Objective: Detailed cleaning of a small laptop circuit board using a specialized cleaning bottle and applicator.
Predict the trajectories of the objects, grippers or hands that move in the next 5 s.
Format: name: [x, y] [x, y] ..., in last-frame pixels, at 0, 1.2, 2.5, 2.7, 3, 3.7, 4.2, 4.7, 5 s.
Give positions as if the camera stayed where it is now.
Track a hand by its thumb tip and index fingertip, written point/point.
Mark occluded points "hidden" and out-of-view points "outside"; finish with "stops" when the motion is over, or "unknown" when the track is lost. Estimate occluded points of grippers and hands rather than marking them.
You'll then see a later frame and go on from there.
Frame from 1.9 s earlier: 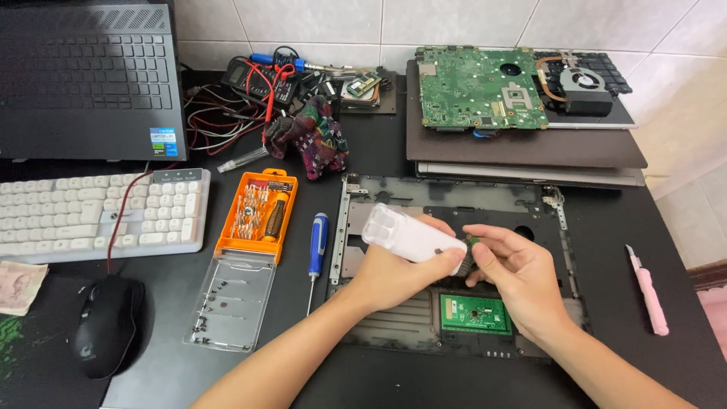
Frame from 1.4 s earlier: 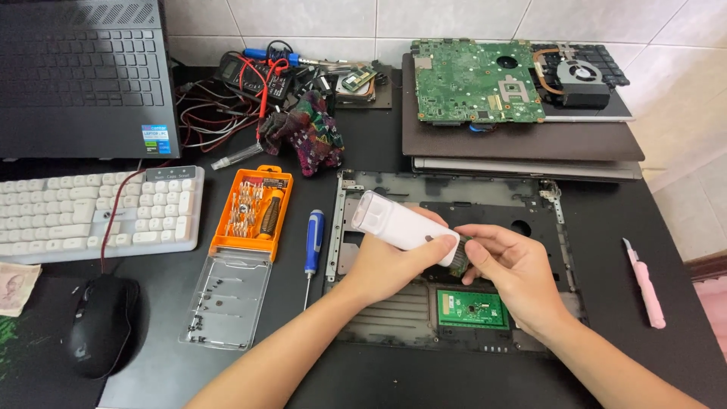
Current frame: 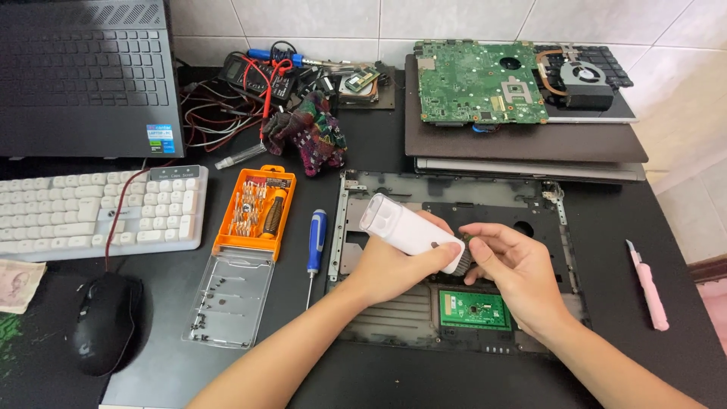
left hand: [452, 248]/[450, 236] [456, 254]/[457, 241] [451, 249]/[448, 234] [455, 252]/[454, 240] [456, 255]/[454, 241] [457, 253]/[452, 235] [462, 266]/[458, 248] [459, 261]/[456, 245] [454, 247]/[449, 226]

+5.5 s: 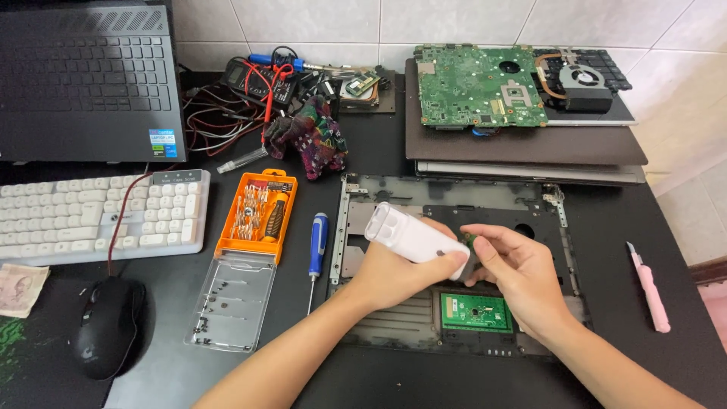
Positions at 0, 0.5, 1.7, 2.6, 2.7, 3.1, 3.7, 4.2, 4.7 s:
left hand: [461, 257]/[457, 241] [461, 265]/[459, 248] [461, 259]/[456, 243] [456, 265]/[452, 253] [458, 270]/[454, 256] [458, 250]/[453, 234] [455, 250]/[451, 241] [458, 262]/[453, 250] [459, 259]/[454, 255]

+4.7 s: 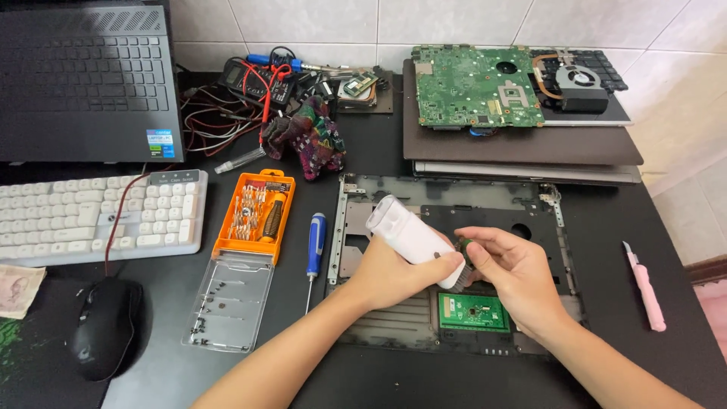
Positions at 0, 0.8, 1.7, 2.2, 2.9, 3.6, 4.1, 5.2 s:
left hand: [457, 259]/[452, 255] [457, 251]/[450, 233] [456, 249]/[449, 231] [456, 252]/[451, 239] [453, 244]/[447, 230] [451, 245]/[443, 230] [457, 256]/[452, 244] [455, 246]/[449, 239]

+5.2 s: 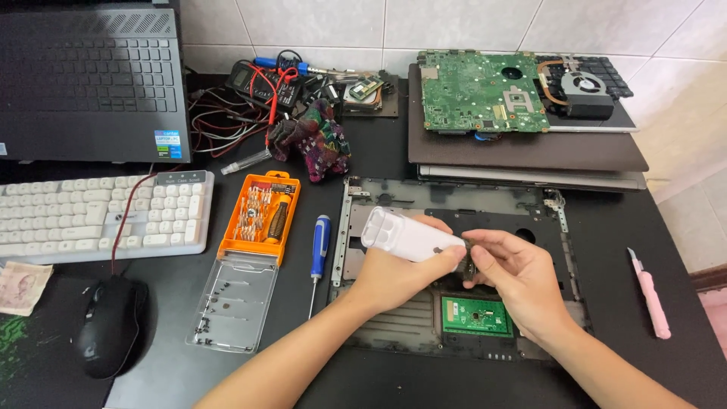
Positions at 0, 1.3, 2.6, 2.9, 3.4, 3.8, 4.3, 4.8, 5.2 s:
left hand: [459, 250]/[453, 243] [467, 273]/[458, 267] [460, 250]/[453, 238] [464, 265]/[455, 255] [461, 256]/[455, 244] [458, 249]/[450, 238] [460, 250]/[452, 242] [463, 262]/[453, 260] [458, 249]/[451, 230]

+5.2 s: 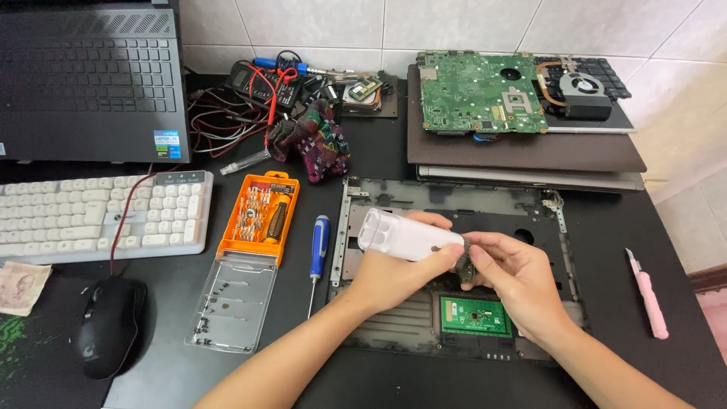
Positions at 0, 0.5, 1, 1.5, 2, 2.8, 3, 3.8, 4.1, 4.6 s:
left hand: [457, 249]/[449, 230] [463, 270]/[458, 258] [462, 269]/[449, 274] [460, 256]/[455, 246] [462, 263]/[456, 253] [462, 256]/[452, 264] [460, 254]/[453, 244] [462, 261]/[455, 251] [462, 266]/[452, 265] [462, 265]/[455, 251]

